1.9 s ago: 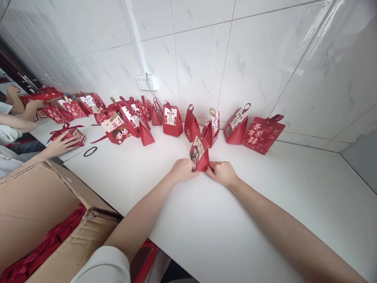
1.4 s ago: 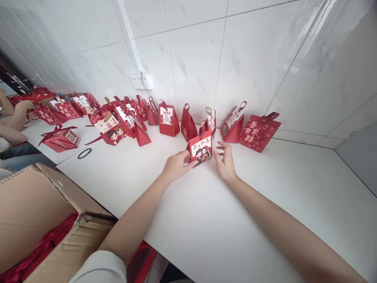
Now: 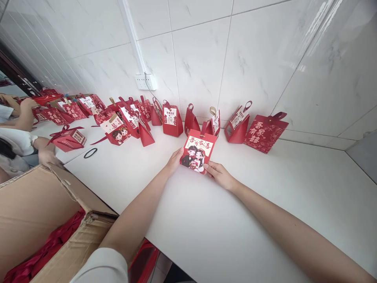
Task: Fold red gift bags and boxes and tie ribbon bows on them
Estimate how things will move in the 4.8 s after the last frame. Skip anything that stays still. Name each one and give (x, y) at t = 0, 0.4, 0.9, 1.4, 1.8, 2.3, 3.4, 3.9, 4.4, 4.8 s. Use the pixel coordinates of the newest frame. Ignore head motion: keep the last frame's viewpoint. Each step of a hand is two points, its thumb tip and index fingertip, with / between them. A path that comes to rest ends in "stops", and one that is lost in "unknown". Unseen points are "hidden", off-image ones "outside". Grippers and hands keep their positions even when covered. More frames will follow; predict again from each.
red gift box with cartoon couple and red loop: (198, 153) (198, 152) (195, 156) (192, 161) (192, 162) (195, 159) (191, 146) (199, 150) (197, 159) (200, 156)
left hand: (185, 147)/(193, 150) (186, 148)/(192, 150) (184, 154)/(187, 150) (182, 163)/(188, 157) (181, 161)/(188, 157) (181, 161)/(187, 159) (179, 144)/(187, 146) (188, 148)/(190, 146) (194, 173)/(193, 171) (189, 153)/(181, 163)
right hand: (205, 165)/(208, 173) (205, 165)/(208, 174) (207, 164)/(212, 169) (211, 164)/(205, 163) (211, 165)/(205, 164) (211, 164)/(209, 167) (219, 154)/(217, 152) (220, 152)/(217, 152) (210, 162)/(208, 154) (212, 161)/(216, 148)

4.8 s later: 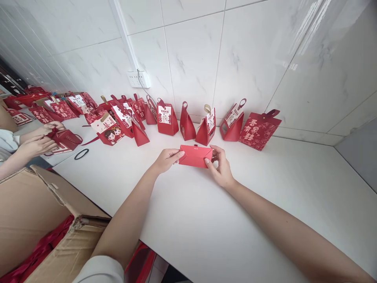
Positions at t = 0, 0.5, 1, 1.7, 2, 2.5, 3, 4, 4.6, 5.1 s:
red gift box with cartoon couple and red loop: (195, 156) (194, 155) (196, 153) (196, 154) (196, 154) (198, 153) (199, 154) (199, 156) (194, 140) (200, 149)
left hand: (184, 152)/(176, 162) (183, 152)/(176, 158) (186, 161)/(185, 138) (190, 165)/(182, 140) (191, 165)/(185, 141) (190, 159)/(187, 140) (189, 155)/(189, 143) (189, 158)/(190, 143) (181, 145)/(191, 143) (195, 158)/(198, 145)
right hand: (207, 160)/(211, 146) (201, 167)/(209, 146) (204, 164)/(210, 146) (196, 176)/(185, 169) (224, 134)/(221, 133) (238, 151)/(239, 153) (226, 154)/(229, 152) (239, 158)/(236, 158) (210, 156)/(208, 144) (205, 164)/(204, 147)

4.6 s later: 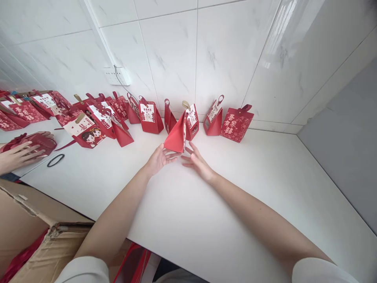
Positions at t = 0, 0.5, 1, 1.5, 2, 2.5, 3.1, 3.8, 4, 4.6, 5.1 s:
red gift box with cartoon couple and red loop: (177, 138) (182, 146) (180, 147) (182, 146) (180, 147) (182, 147) (181, 148) (180, 147) (181, 147) (182, 150) (183, 159)
left hand: (163, 143)/(174, 141) (178, 156)/(181, 143) (181, 158)/(182, 144) (168, 152)/(165, 148) (173, 160)/(171, 158) (173, 161)/(172, 159) (174, 163)/(174, 161) (175, 157)/(169, 142) (181, 162)/(178, 143) (178, 164)/(178, 146) (183, 174)/(187, 158)
right hand: (191, 152)/(190, 141) (187, 160)/(187, 144) (184, 166)/(186, 146) (194, 152)/(197, 150) (194, 154)/(193, 155) (195, 154)/(194, 155) (195, 157)/(194, 156) (195, 152)/(193, 155) (192, 154)/(193, 165) (198, 150)/(197, 148) (184, 159)/(180, 145)

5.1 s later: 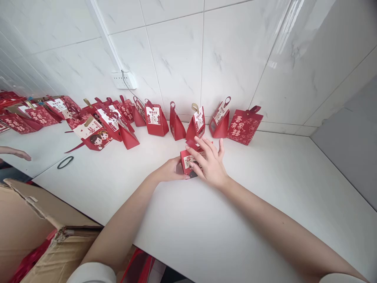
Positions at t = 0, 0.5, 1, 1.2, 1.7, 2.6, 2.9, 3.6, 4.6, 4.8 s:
red gift box with cartoon couple and red loop: (190, 162) (190, 161) (183, 166) (183, 166) (183, 168) (182, 168) (182, 168) (183, 170) (187, 170) (188, 171)
left hand: (189, 178)/(193, 161) (187, 174)/(190, 158) (184, 156)/(182, 156) (183, 156)/(181, 158) (183, 157)/(181, 158) (184, 157)/(181, 159) (185, 159)/(181, 157) (183, 158)/(183, 159) (188, 160)/(185, 157) (190, 161)/(187, 158)
right hand: (191, 162)/(187, 148) (199, 158)/(195, 145) (196, 164)/(190, 156) (197, 166)/(187, 157) (197, 166)/(187, 158) (196, 167)/(188, 159) (192, 168)/(182, 160) (190, 167)/(180, 157) (194, 155)/(190, 154) (194, 156)/(186, 156)

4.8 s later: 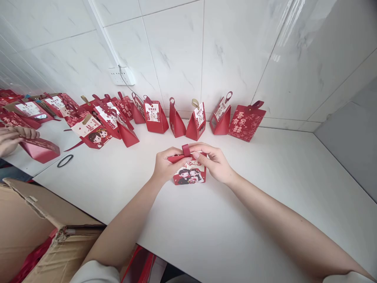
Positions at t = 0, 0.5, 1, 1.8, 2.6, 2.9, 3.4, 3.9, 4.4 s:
red gift box with cartoon couple and red loop: (188, 169) (187, 169) (185, 165) (185, 160) (188, 155) (188, 157) (176, 153) (176, 153) (175, 169)
left hand: (190, 159)/(187, 156) (189, 157)/(185, 160) (184, 152)/(181, 154) (169, 143)/(177, 145) (179, 170)/(182, 164) (180, 171)/(184, 167) (164, 146)/(166, 143) (167, 143)/(168, 140) (155, 141)/(159, 127)
right hand: (194, 154)/(187, 154) (194, 154)/(188, 147) (193, 154)/(191, 154) (198, 149)/(192, 146) (199, 164)/(200, 158) (201, 173)/(194, 165) (204, 160)/(204, 167) (207, 154)/(205, 160) (207, 154)/(206, 160)

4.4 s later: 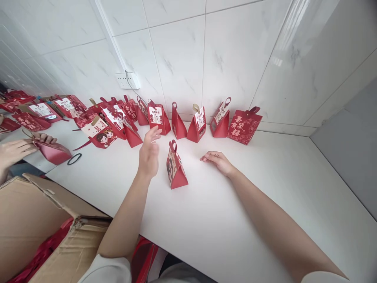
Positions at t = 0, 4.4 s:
left hand: (159, 143)/(162, 131) (159, 102)/(143, 107)

